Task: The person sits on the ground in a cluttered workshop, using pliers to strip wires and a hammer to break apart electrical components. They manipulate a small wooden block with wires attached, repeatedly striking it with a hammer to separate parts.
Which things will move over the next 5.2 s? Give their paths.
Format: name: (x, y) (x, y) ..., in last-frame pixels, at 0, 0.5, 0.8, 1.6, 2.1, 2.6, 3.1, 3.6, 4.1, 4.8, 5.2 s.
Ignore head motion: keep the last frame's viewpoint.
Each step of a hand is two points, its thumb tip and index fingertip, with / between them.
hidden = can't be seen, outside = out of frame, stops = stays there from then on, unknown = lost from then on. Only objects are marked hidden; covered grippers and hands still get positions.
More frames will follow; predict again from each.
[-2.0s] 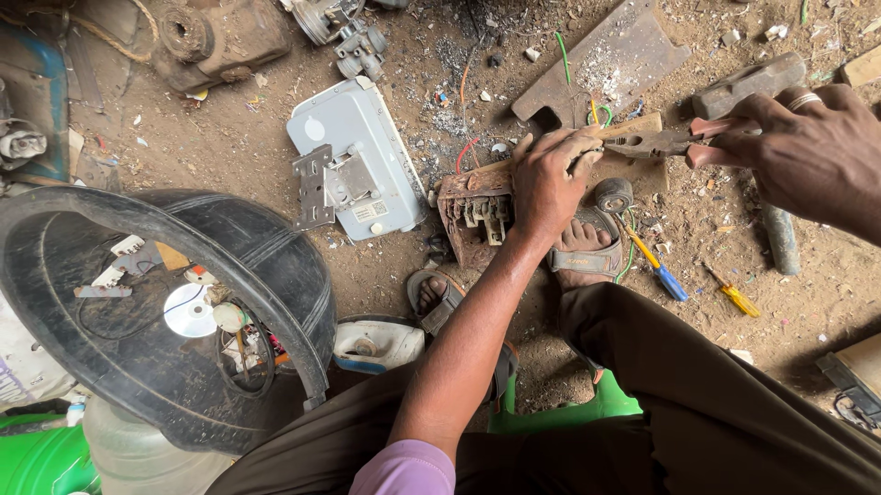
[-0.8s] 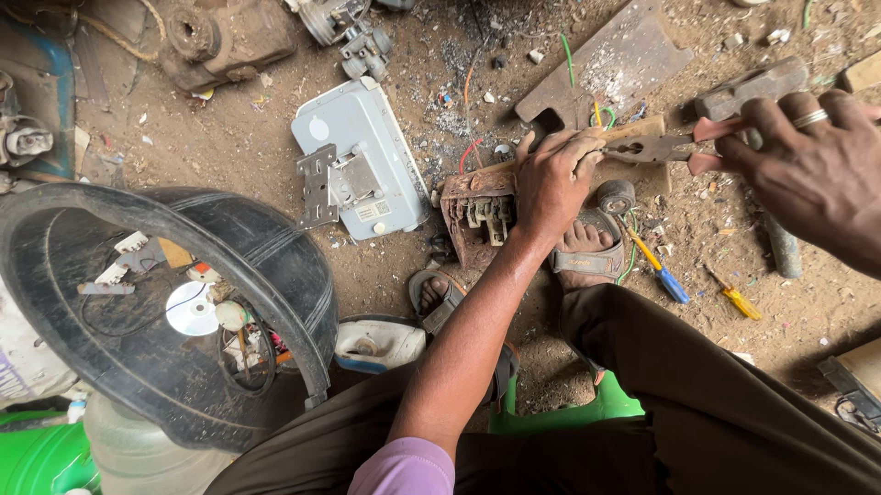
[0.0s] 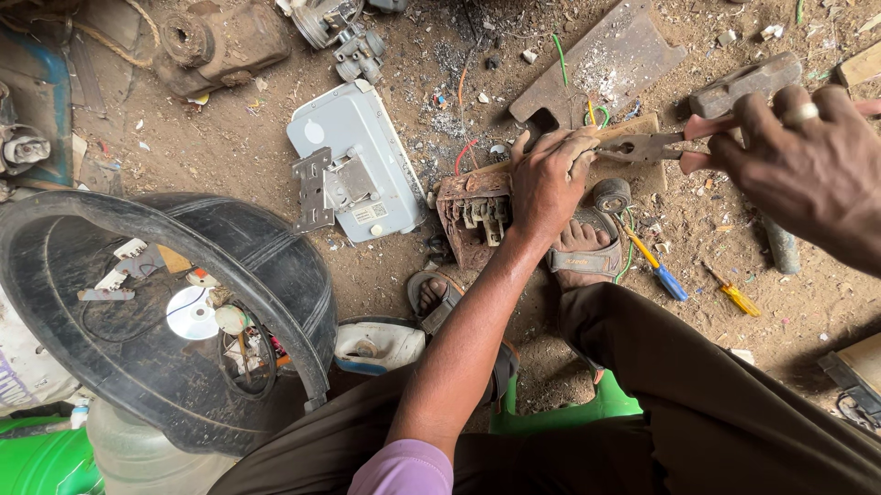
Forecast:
pink-handled pliers: (681, 146) (742, 153) (751, 180) stops
right hand: (744, 175)/(703, 148) (748, 186)/(759, 159) (642, 180)/(647, 164) (614, 166)/(609, 146) (597, 164)/(598, 141) (613, 156)/(604, 138) (598, 162)/(599, 145) (602, 167)/(606, 147) (596, 164)/(603, 148) (611, 156)/(616, 135) (600, 166)/(604, 148)

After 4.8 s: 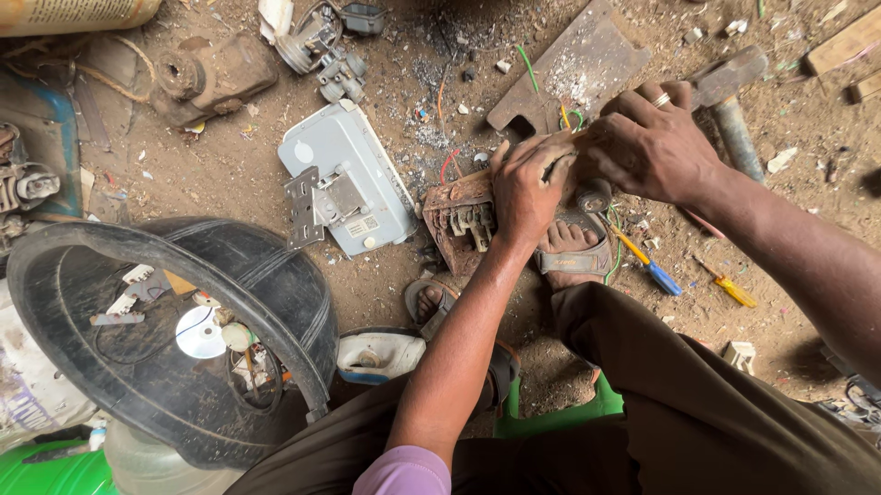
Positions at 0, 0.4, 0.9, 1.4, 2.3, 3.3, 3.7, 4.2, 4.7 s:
wooden board with switches and wires: (556, 176) (555, 175) (554, 174) (565, 172) (572, 165) stops
small metal terminal piece: hidden hidden hidden hidden (607, 191) (625, 201) (625, 213) (622, 211) (612, 208)
left hand: (565, 161)/(569, 149) (564, 160)/(569, 146) (560, 159)/(570, 145) (556, 153)/(564, 136) (590, 201)/(597, 179) (617, 221)/(608, 199) (615, 223)/(613, 206) (613, 222)/(615, 210) (611, 216)/(605, 214)
right hand: (591, 155)/(595, 134) (583, 165)/(585, 147) (590, 169)/(591, 151) (590, 157)/(592, 128) (619, 208)/(612, 179) (636, 220)/(629, 194) (630, 229)/(641, 193) (633, 223)/(637, 203) (634, 241)/(628, 211)

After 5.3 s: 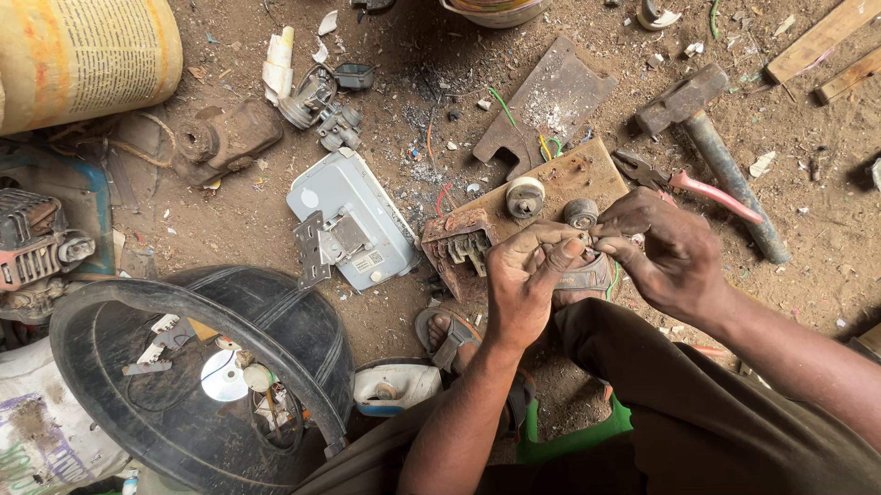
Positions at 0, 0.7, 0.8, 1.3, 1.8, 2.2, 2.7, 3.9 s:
pink-handled pliers: (673, 188) (673, 188) (673, 188) (673, 188) (673, 188) (664, 184) (666, 181) (630, 271)
small metal terminal piece: (591, 239) (586, 239) (585, 239) (581, 231) (585, 235) (564, 223) (567, 221) (545, 225)
left hand: (574, 246)/(577, 238) (569, 240)/(577, 231) (571, 241)/(576, 230) (576, 243)/(575, 230) (578, 234)/(576, 236) (561, 223)/(563, 223) (557, 219)/(560, 217) (532, 229)/(534, 218)
right hand: (600, 242)/(613, 219) (597, 247)/(604, 230) (597, 248)/(602, 234) (597, 248)/(596, 227) (615, 252)/(609, 228) (673, 185)/(686, 163) (662, 186)/(672, 173) (651, 328)/(630, 308)

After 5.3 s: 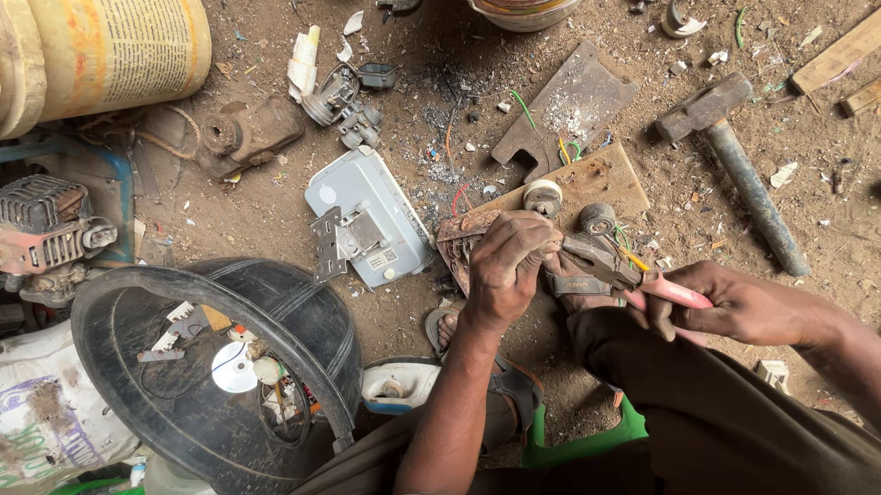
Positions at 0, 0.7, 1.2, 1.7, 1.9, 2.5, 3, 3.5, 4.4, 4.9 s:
pink-handled pliers: (641, 286) (649, 278) (659, 257) (662, 278) (663, 275) (666, 261) (660, 260) (657, 246) (687, 125) (692, 130)
small metal terminal piece: (562, 243) (561, 252) (569, 256) (578, 265) (573, 261) (582, 250) (573, 257) (567, 243) (532, 208) (539, 205)
left hand: (552, 240)/(554, 231) (561, 250)/(557, 247) (565, 242)/(566, 273) (560, 262)/(576, 260) (562, 267)/(563, 282) (559, 261)/(574, 242) (569, 245)/(572, 264) (558, 246)/(561, 259) (527, 203)/(542, 221) (542, 206)/(556, 214)
right hand: (675, 328)/(668, 334) (699, 306)/(692, 306) (721, 281)/(693, 261) (715, 310)/(710, 308) (703, 299)/(688, 283) (696, 290)/(687, 266) (707, 284)/(682, 255) (694, 272)/(674, 245) (659, 138)/(668, 121) (582, 73)/(580, 60)

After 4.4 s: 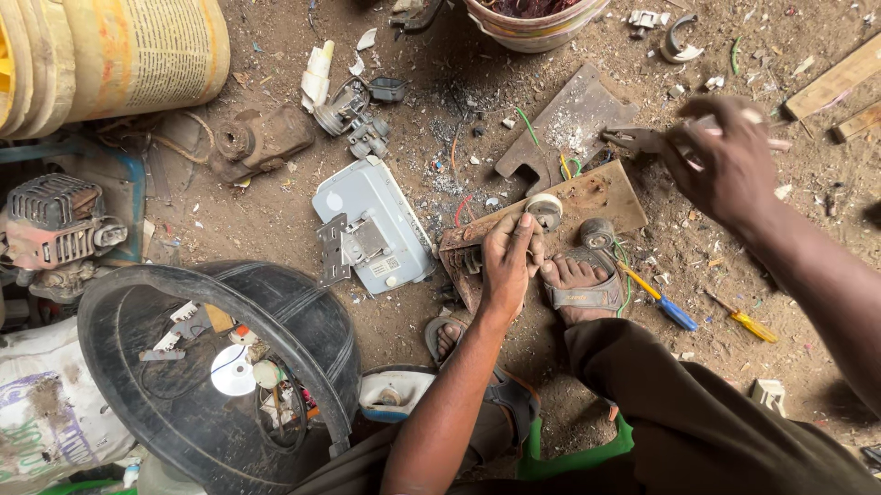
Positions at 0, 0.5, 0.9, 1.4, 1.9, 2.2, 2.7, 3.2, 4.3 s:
small metal terminal piece: (530, 220) (536, 218) (546, 228) (561, 244) (573, 234) stops
left hand: (525, 216)/(540, 233) (539, 218)/(553, 226) (558, 230)/(571, 228) (559, 253)/(560, 242) (559, 244)/(569, 233) (552, 252)/(562, 234) (564, 239)/(567, 232) (570, 235)/(569, 235) (565, 236)/(574, 248)
right hand: (653, 156)/(661, 140) (579, 93)/(577, 81) unknown

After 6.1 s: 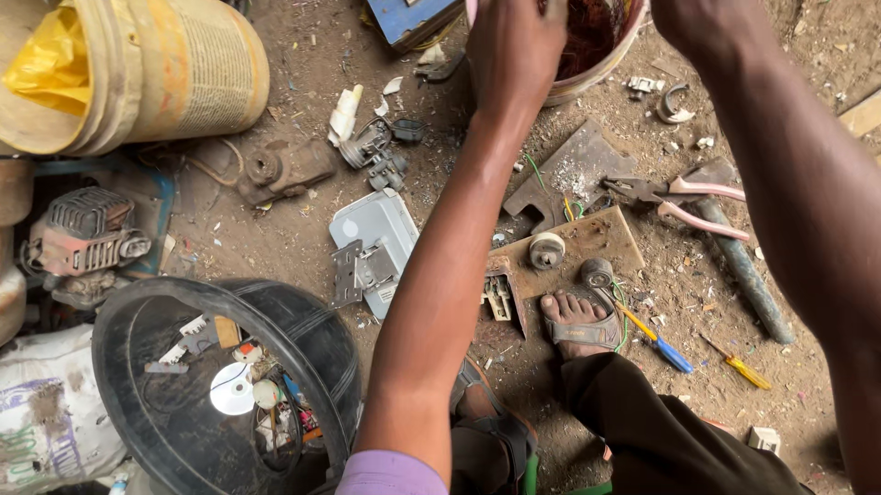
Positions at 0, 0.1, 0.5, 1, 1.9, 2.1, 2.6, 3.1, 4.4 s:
wooden board with switches and wires: (551, 253) (551, 253) (547, 254) (539, 302) (550, 335) (547, 330) (525, 275) (526, 236) (520, 246)
short yellow wire: (567, 210) (567, 210) (567, 210) (567, 210) (639, 274) (622, 272) hidden hidden hidden
left hand: outside (548, 53)/(522, 12) (555, 262)/(542, 233) (572, 319)/(557, 277) (571, 372)/(587, 352) (569, 361)/(584, 345) (506, 312)/(496, 262) (520, 237)/(502, 210) (542, 267)/(492, 217)

